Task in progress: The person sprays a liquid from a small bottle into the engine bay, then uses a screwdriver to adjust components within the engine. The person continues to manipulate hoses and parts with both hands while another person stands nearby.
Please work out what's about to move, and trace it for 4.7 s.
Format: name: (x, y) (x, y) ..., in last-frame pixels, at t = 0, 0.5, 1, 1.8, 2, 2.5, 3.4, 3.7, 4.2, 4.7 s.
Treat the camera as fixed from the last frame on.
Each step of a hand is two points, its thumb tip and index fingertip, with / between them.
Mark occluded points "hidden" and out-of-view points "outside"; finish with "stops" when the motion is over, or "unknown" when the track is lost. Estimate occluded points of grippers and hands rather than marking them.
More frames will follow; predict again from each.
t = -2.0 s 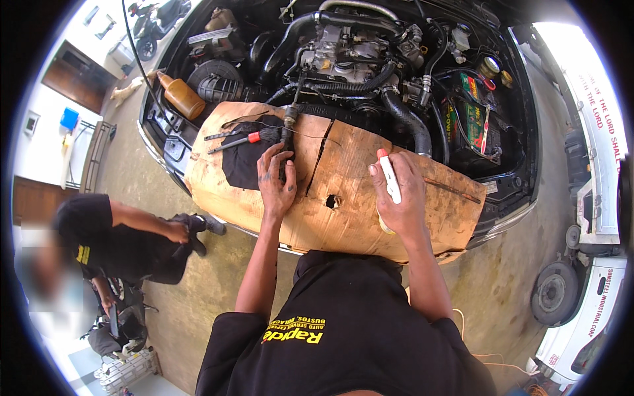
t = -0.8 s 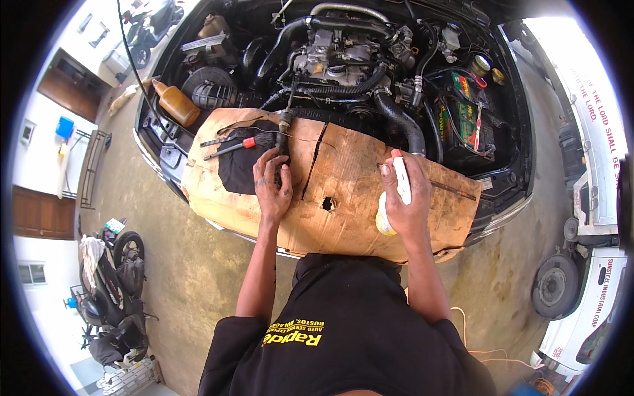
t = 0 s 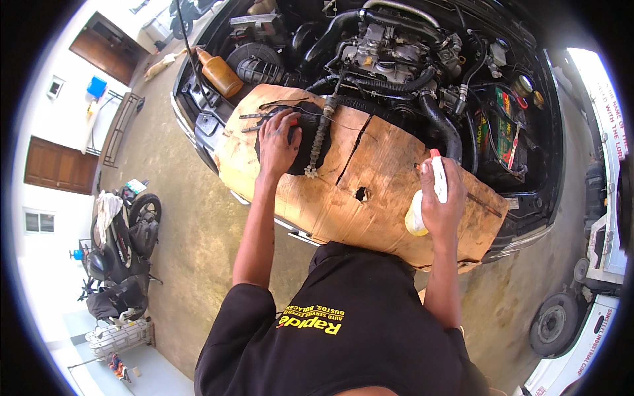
white spray bottle with red nozzle and yellow liquid: (429, 194) (424, 196) (425, 196) (422, 195) (425, 195) (420, 188) (433, 186) (431, 183) (437, 180) (441, 180)
black detailing brush with red collar: (263, 127) (284, 114) (344, 168) (392, 144) (385, 156) (381, 132) (409, 60) (406, 49) (422, 54) (419, 52)
left hand: (298, 129)/(297, 115) (289, 115)/(287, 97) (343, 132)/(339, 115) (377, 145)/(363, 114) (371, 138)/(378, 122) (376, 123)/(374, 114) (396, 66)/(387, 62) (392, 58)/(383, 51) (405, 60)/(393, 55) (400, 54)/(390, 49)
right hand: (427, 165)/(431, 165) (425, 165)/(430, 164) (427, 164)/(433, 165) (425, 164)/(431, 168) (427, 162)/(433, 164) (422, 151)/(428, 156) (433, 156)/(437, 154) (427, 157)/(432, 153) (431, 155)/(436, 151) (435, 154)/(438, 150)

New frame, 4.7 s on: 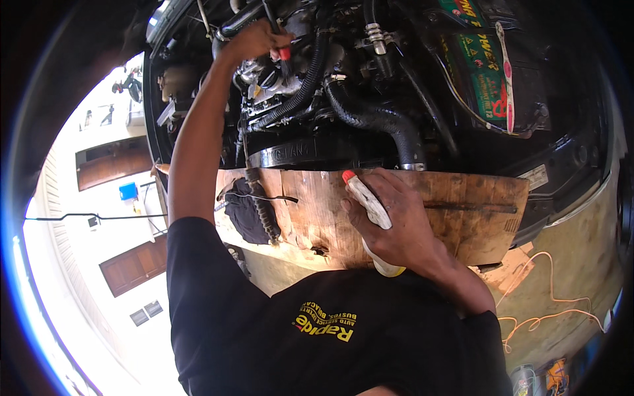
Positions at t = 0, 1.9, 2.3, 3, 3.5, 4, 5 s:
white spray bottle with red nozzle and yellow liquid: (379, 224) (531, 13) (539, 12) stops
black detailing brush with red collar: (279, 38) (267, 35) (253, 31) (229, 216) hidden hidden hidden
white and pink toothbrush: (508, 79) (508, 79) (510, 44) (300, 64) (294, 67) hidden hidden
left hand: (287, 37)/(276, 40) (285, 37)/(273, 48) (266, 31)/(263, 33) (232, 211)/(232, 214) (193, 138)/(191, 133) (258, 41)/(270, 54) (251, 44)/(265, 56)
right hand: (350, 202)/(355, 190) outside (504, 49)/(511, 49) (308, 65)/(302, 64) (301, 63)/(300, 61) (297, 59)/(300, 52) (294, 53)/(295, 52)

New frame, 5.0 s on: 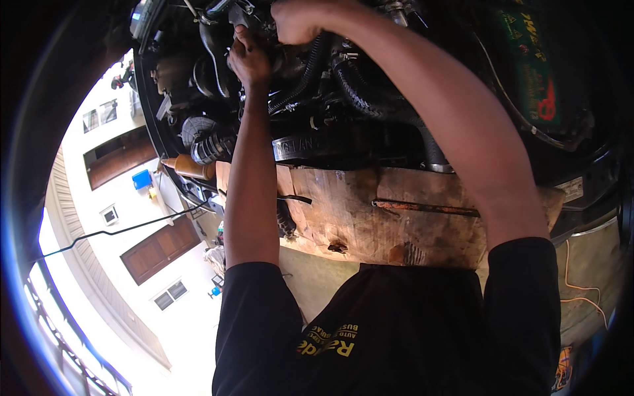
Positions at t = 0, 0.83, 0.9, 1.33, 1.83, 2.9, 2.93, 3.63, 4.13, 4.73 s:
white and pink toothbrush: hidden (288, 42) (293, 43) hidden hidden (288, 46) (289, 46) (280, 46) (291, 47) (307, 23)
right hand: (292, 30)/(294, 28) (301, 40)/(301, 36) (304, 41)/(303, 38) (291, 39)/(290, 34) (297, 43)/(296, 38) (293, 41)/(300, 39) (295, 42)/(302, 40) (295, 41)/(295, 33) (295, 45)/(295, 40) (305, 22)/(307, 14)

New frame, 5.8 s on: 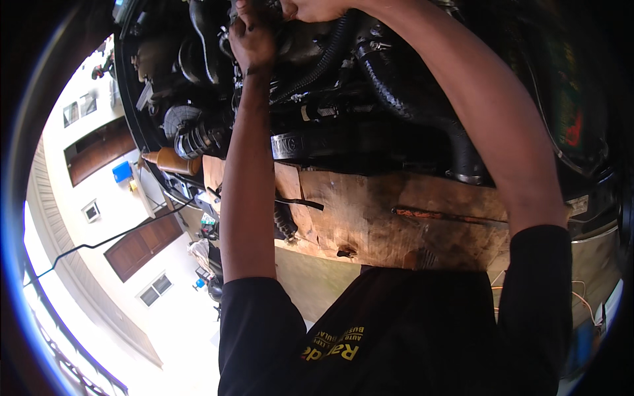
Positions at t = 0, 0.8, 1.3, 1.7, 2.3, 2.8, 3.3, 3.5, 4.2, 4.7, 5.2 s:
white and pink toothbrush: (287, 18) (372, 51) (349, 77) (333, 42) (295, 36) (300, 42) (305, 48) hidden hidden hidden hidden
left hand: outside/(264, 9) outside/(269, 18) (224, 12)/(253, 27) (233, 9)/(268, 27) (237, 8)/(270, 27) (231, 11)/(263, 27) (230, 11)/(268, 28) (229, 10)/(268, 29) (231, 8)/(267, 24) (228, 11)/(265, 26) (231, 7)/(268, 23)
right hand: (313, 3)/(312, 0) (397, 93)/(384, 61) (379, 123)/(365, 73) (346, 84)/(344, 50) (296, 74)/(298, 53) (300, 70)/(302, 54) (305, 74)/(306, 66) (308, 71)/(308, 52) (301, 62)/(302, 48) (302, 67)/(303, 55) (302, 63)/(302, 57)

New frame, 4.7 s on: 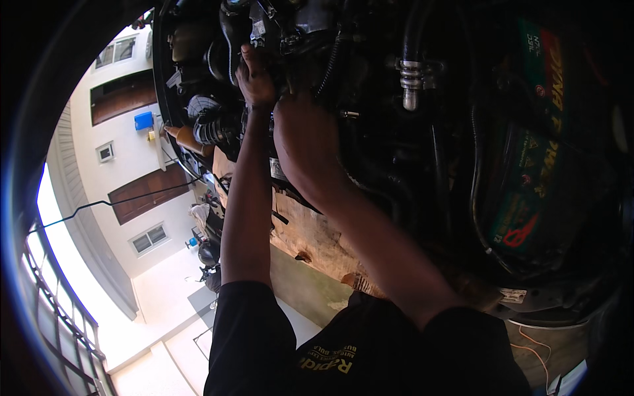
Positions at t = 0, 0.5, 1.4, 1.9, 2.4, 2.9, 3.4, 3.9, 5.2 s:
white and pink toothbrush: hidden hidden hidden (508, 364) outside (499, 338) (321, 82) (296, 67) (298, 77)
long rusty orange metal strip: hidden hidden (389, 226) (411, 252) (566, 175) (542, 189) stops
left hand: (239, 47)/(274, 57) (241, 45)/(276, 56) (309, 135)/(302, 125) (340, 223)/(339, 207) (522, 151)/(519, 128) (452, 138)/(447, 111) (297, 120)/(282, 108) (307, 126)/(281, 104) (305, 129)/(283, 106)
right hand: (287, 116)/(289, 105) (287, 113)/(288, 107) (292, 21)/(302, 22) (496, 368)/(511, 365) outside (494, 347)/(508, 340) (326, 85)/(326, 80) (310, 71)/(303, 67) (306, 80)/(304, 73)

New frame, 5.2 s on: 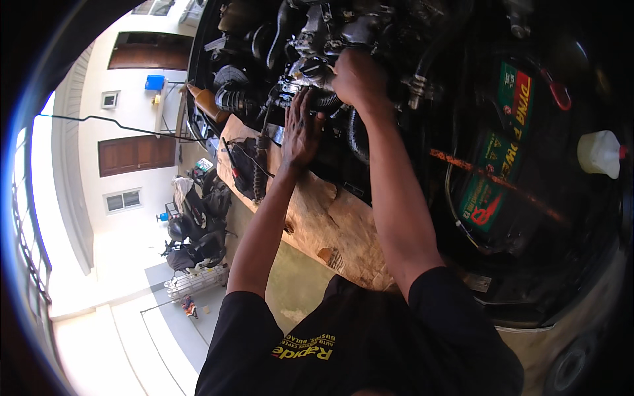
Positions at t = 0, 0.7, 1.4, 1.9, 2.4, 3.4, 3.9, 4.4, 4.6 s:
white and pink toothbrush: (333, 70) (345, 65) (252, 37) (270, 43) (278, 54) hidden hidden (272, 66) (279, 85)
left hand: (324, 112)/(312, 89) (333, 102)/(322, 80) (220, 133)/(223, 125) (220, 142)/(230, 137) (223, 136)/(232, 135) (223, 135)/(232, 135) (222, 134)/(231, 135) (219, 133)/(229, 134) (215, 136)/(226, 137)
right hand: (339, 74)/(338, 69) (346, 66)/(348, 60) (240, 32)/(252, 30) (264, 36)/(282, 51) (271, 37)/(280, 50) (272, 30)/(284, 49) (278, 20)/(289, 41) (243, 67)/(267, 78) (267, 95)/(290, 84)

